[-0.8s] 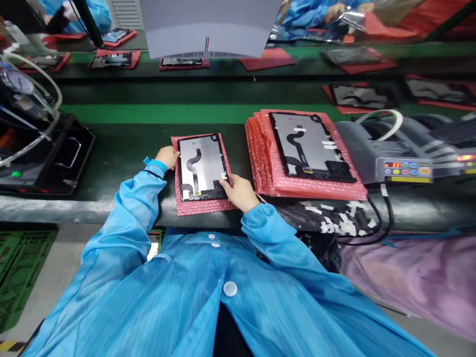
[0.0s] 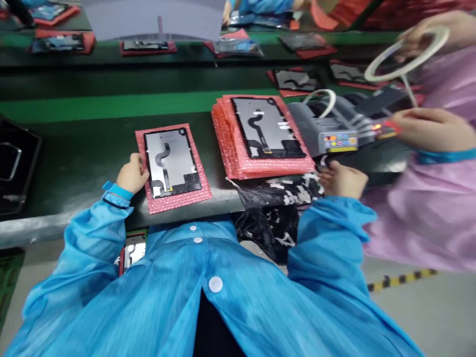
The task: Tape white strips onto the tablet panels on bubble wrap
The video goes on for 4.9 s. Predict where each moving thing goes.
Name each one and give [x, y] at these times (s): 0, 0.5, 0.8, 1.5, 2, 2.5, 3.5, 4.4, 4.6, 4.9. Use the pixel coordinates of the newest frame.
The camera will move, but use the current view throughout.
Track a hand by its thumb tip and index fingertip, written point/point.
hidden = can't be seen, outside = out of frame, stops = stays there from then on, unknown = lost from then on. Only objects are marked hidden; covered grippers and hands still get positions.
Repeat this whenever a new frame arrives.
white tape strip: hidden hidden [191, 147] [166, 151] [165, 154] [164, 153] [162, 150] [162, 150] [162, 150] hidden
white tape strip: hidden hidden hidden hidden hidden hidden [329, 153] [186, 166] [187, 164] [189, 161]
white tape strip: hidden hidden hidden hidden hidden hidden [362, 150] [197, 145] stops
left hand: [141, 172]/[141, 163] [141, 162]/[142, 163] [160, 162]/[165, 162] [161, 164]/[167, 161] [161, 163]/[167, 161] [157, 153]/[159, 153] [162, 152]/[160, 155] [184, 163]/[177, 169] [184, 161]/[179, 166] [186, 159]/[182, 164]

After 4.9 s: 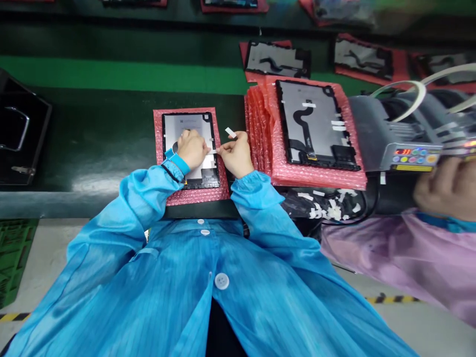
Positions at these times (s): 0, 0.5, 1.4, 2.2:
white tape strip: [231, 132] [228, 133] [212, 143] [212, 148]
right hand: [217, 148]/[228, 136] [216, 151]/[226, 138] [215, 141]/[217, 144] [219, 149]/[213, 150]

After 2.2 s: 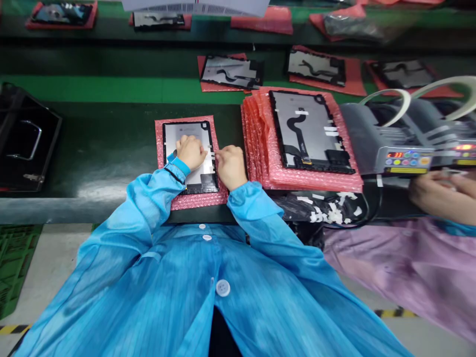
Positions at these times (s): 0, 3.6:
left hand: [205, 152]/[202, 154] [267, 56]/[266, 63]

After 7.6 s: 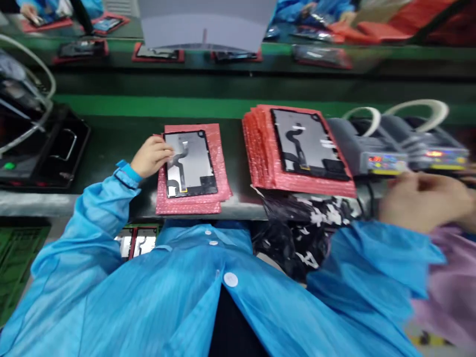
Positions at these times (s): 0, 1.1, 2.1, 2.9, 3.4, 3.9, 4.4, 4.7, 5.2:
white tape strip: hidden hidden hidden hidden [226, 159] [215, 154] [210, 162] stops
white tape strip: hidden hidden hidden hidden [243, 140] [228, 139] [221, 148] stops
left hand: [171, 156]/[173, 157] [182, 160]/[189, 153] [203, 154]/[204, 153] [213, 157]/[212, 156] [232, 157]/[219, 163] [209, 152]/[206, 157] [205, 160]/[202, 164] [205, 161]/[203, 165] [204, 162]/[200, 160]
right hand: [396, 168]/[395, 183] [190, 147]/[190, 151] [386, 182]/[383, 184] [386, 178]/[429, 178] [224, 158]/[239, 143] [212, 151]/[225, 141] [212, 161]/[218, 147] [210, 161]/[216, 147] [210, 161]/[222, 150]

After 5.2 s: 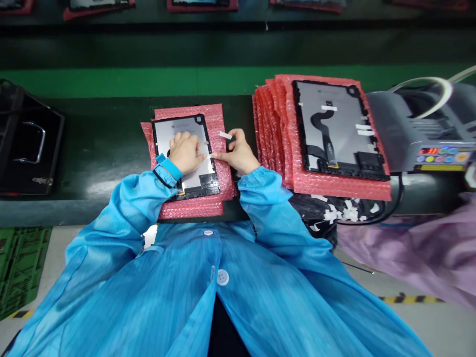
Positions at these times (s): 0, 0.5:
white tape strip: [225, 135] [212, 146]
left hand: [202, 156]/[198, 153] [203, 143]/[201, 148]
right hand: [210, 154]/[225, 140] [208, 146]/[213, 147]

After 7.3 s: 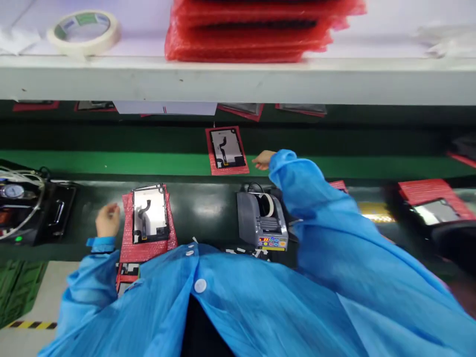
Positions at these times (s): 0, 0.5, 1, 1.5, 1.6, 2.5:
small stack of panels on bubble wrap: [150, 215] [153, 217] [166, 210] [125, 214] [110, 214] [104, 223]
tablet panel on red bubble wrap: [227, 149] [218, 149] [207, 150] [189, 197] [178, 205] [171, 214]
left hand: [117, 206]/[116, 203] [144, 221]/[135, 225] [161, 211]/[156, 207] [123, 210]/[115, 210] [107, 210]/[96, 214] [154, 222]/[152, 220]

